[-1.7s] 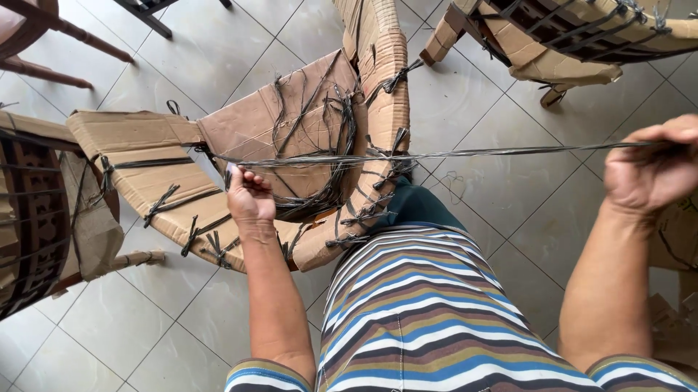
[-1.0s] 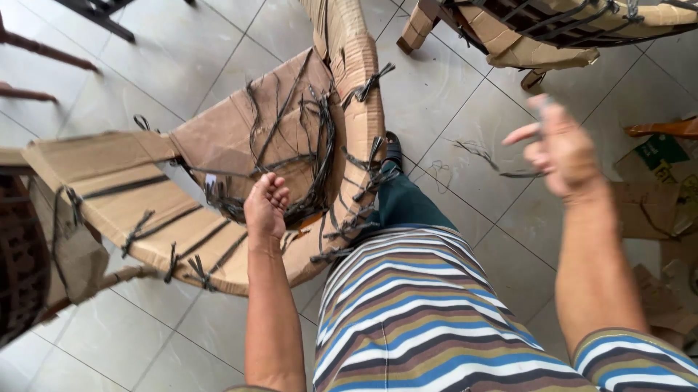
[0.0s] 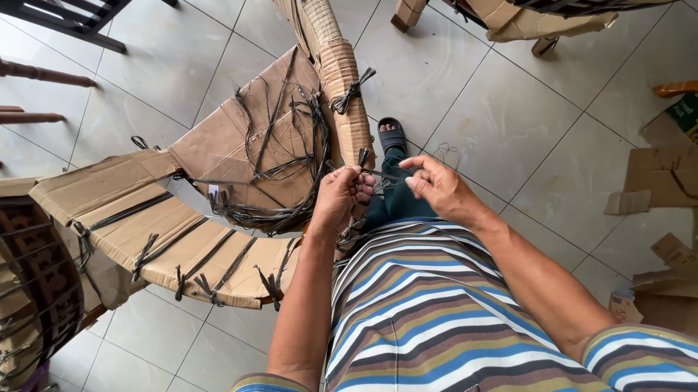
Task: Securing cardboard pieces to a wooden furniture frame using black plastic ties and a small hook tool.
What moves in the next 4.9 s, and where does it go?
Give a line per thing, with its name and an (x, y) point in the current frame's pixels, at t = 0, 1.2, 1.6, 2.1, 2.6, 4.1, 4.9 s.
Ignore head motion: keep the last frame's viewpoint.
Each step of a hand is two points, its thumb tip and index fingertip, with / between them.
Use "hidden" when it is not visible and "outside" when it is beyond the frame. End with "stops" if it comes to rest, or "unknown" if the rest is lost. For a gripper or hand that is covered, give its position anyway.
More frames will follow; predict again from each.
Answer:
black plastic tie strand: (384, 177) hidden (339, 137) (382, 130) (368, 135) (377, 131) (341, 137)
left hand: (361, 167)/(364, 175) (336, 134)/(346, 141) (338, 141)/(344, 140) (297, 134)/(307, 137) (365, 144)/(370, 138) (357, 135)/(359, 144) (340, 131)/(343, 144)
right hand: (410, 179)/(401, 165) (365, 132)/(366, 134) (366, 143)/(366, 148) (397, 131)/(401, 144) (371, 150)/(374, 160) (407, 118)/(407, 133) (356, 145)/(351, 134)

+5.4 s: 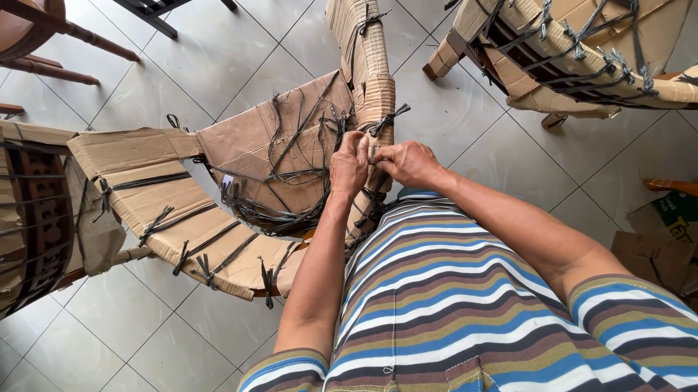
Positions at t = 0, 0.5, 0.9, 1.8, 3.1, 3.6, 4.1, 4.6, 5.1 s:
black plastic tie strand: (371, 152) (375, 159) (376, 157) (377, 161) (386, 159) (397, 151) (373, 143) (375, 147) (381, 150)
left hand: (366, 138)/(364, 136) (382, 166)/(375, 167) (371, 161)/(374, 157) (380, 184)/(374, 184) (368, 160)/(370, 172) (392, 159)/(391, 156) (390, 154)/(389, 152) (385, 153)/(385, 156) (385, 150)/(385, 156)
right hand: (379, 163)/(374, 163) (380, 158)/(375, 161) (384, 155)/(380, 161) (383, 159)/(383, 166) (414, 155)/(415, 162) (417, 141)/(423, 152) (385, 139)/(372, 138) (389, 149)/(387, 154) (402, 135)/(396, 131)

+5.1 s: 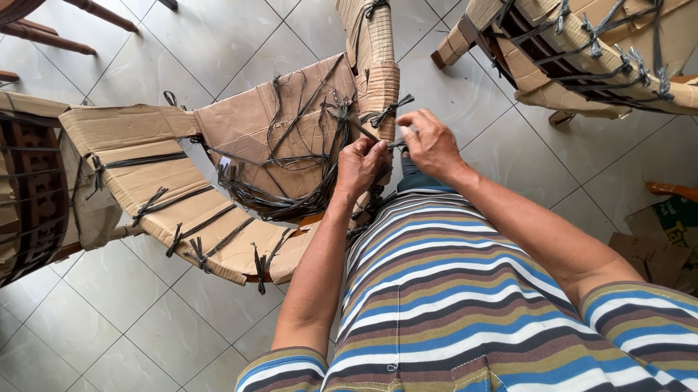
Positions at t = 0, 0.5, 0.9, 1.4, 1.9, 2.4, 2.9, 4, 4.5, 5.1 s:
black plastic tie strand: (382, 142) (372, 139) (372, 135) (375, 129) (372, 135) (374, 136) (376, 140) (376, 147) (383, 150) (383, 150)
left hand: (386, 142)/(385, 148) (376, 142)/(380, 150) (380, 136)/(382, 143) (380, 147)/(369, 131) (376, 150)/(365, 129) (373, 152)/(371, 131) (375, 151)/(374, 149) (377, 157)/(374, 156) (366, 175)/(363, 172) (355, 185)/(354, 186)
right hand: (403, 128)/(398, 123) (381, 149)/(380, 142) (383, 143)/(381, 137) (384, 138)/(382, 134) (381, 145)/(384, 144) (377, 145)/(384, 146) (382, 143)/(381, 150) (384, 141)/(389, 145) (423, 122)/(427, 127) (391, 93)/(399, 82)

